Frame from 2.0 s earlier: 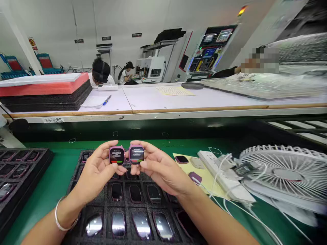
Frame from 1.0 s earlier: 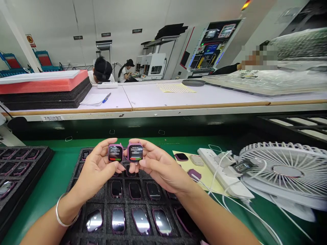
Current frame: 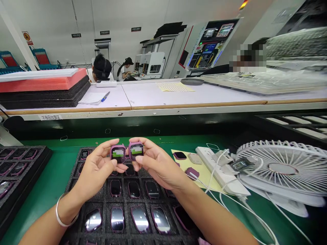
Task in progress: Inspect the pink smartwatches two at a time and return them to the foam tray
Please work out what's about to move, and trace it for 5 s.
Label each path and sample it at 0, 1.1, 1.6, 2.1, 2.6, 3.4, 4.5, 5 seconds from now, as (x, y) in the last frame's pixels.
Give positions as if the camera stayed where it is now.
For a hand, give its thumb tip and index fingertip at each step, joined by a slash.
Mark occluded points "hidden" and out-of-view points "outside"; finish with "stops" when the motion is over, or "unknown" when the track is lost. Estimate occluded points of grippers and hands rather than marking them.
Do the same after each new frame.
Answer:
pink smartwatch: (118, 154) (105, 102) (93, 37) (97, 19) (109, 143) (119, 154) hidden (109, 158)
pink smartwatch: (136, 151) (125, 103) (121, 53) (127, 45) (126, 136) (131, 153) hidden (148, 163)
left hand: (119, 158)/(119, 141) (104, 103)/(108, 92) (108, 62)/(97, 38) (115, 56)/(101, 29) (117, 145)/(112, 126) (120, 156)/(119, 145) unknown
right hand: (135, 157)/(130, 142) (127, 93)/(121, 94) (126, 45)/(116, 37) (129, 58)/(122, 29) (128, 146)/(122, 127) (129, 154)/(126, 146) unknown

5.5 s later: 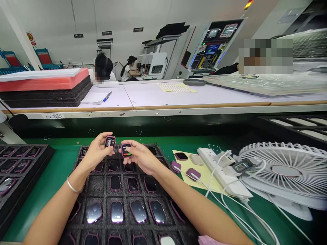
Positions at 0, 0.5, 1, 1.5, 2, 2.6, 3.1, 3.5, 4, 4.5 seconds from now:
pink smartwatch: (110, 142) (98, 150) stops
pink smartwatch: (126, 150) (113, 150) hidden hidden hidden hidden hidden hidden hidden hidden
pink smartwatch: (127, 153) (126, 152) (126, 151) (120, 147) (108, 155) (108, 157) stops
pink smartwatch: (145, 158) (145, 158) (140, 151) (135, 151) (114, 172) (117, 165) (119, 165) stops
left hand: (116, 147)/(113, 134) (102, 156)/(102, 148) (124, 150)/(123, 148) (123, 142)/(118, 143) (114, 157)/(111, 151) (114, 160)/(112, 151) stops
right hand: (124, 147)/(122, 144) (112, 156)/(109, 146) (139, 149)/(138, 147) (130, 149)/(132, 147) (121, 163)/(117, 154) (124, 163)/(118, 154) (126, 165)/(118, 154) stops

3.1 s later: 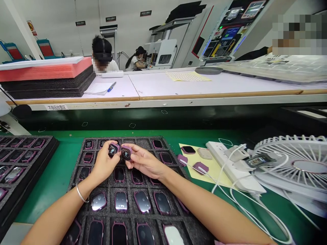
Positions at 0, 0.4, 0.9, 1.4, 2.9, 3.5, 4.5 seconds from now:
left hand: (118, 153)/(117, 144) (118, 154)/(117, 144) (118, 154)/(117, 144) (119, 153)/(117, 144) (121, 156)/(119, 145) (116, 145)/(117, 140) (120, 152)/(118, 145)

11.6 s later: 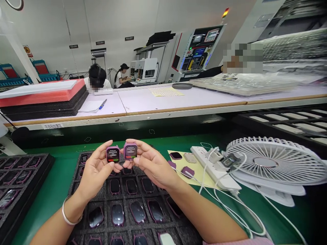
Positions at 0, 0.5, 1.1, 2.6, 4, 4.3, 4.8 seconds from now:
pink smartwatch: (113, 154) (113, 154) (113, 156) (112, 133) (106, 45) (112, 122) (111, 156)
pink smartwatch: (130, 151) (130, 152) (129, 153) (127, 131) (140, 34) (131, 120) (125, 155)
left hand: (115, 160)/(112, 141) (120, 162)/(113, 142) (119, 161)/(114, 145) (109, 137)/(112, 122) (124, 58)/(103, 9) (120, 130)/(112, 102) (117, 159)/(112, 143)
right hand: (132, 158)/(126, 141) (132, 161)/(125, 143) (130, 159)/(125, 143) (130, 122)/(123, 122) (140, 56)/(132, 15) (132, 129)/(126, 107) (126, 157)/(120, 145)

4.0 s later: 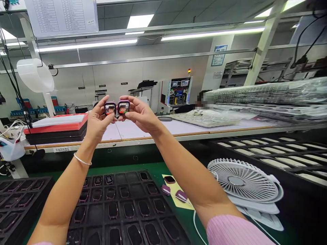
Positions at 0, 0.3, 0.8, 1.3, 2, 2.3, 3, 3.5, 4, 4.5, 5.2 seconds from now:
pink smartwatch: (110, 109) (112, 144) (111, 172) (113, 175) (114, 175) (114, 175) (112, 186) (120, 173) (121, 178) (121, 178) hidden
pink smartwatch: (123, 108) (123, 142) (121, 170) (123, 172) (124, 173) (124, 173) (139, 177) (130, 169) (133, 177) (133, 177) hidden
pink smartwatch: hidden hidden hidden hidden (88, 189) (88, 189) (88, 189) (88, 189) (89, 188) (90, 187) (106, 167)
pink smartwatch: (144, 176) (144, 176) hidden hidden hidden hidden hidden hidden hidden (142, 175) (117, 170)
left hand: (118, 114)/(109, 96) (117, 149)/(112, 132) (115, 174)/(112, 162) (115, 176)/(114, 165) (115, 178)/(114, 165) (114, 177)/(114, 165) (111, 183)/(113, 174) (122, 179)/(121, 168) (115, 180)/(113, 169) (87, 194)/(82, 195) (113, 172)/(111, 167)
right hand: (124, 114)/(121, 99) (124, 148)/(121, 135) (122, 171)/(117, 163) (122, 173)/(120, 166) (124, 175)/(121, 167) (124, 177)/(121, 166) (139, 177)/(136, 172) (130, 177)/(126, 164) (135, 177)/(133, 168) (139, 176)/(141, 173) (120, 170)/(116, 163)

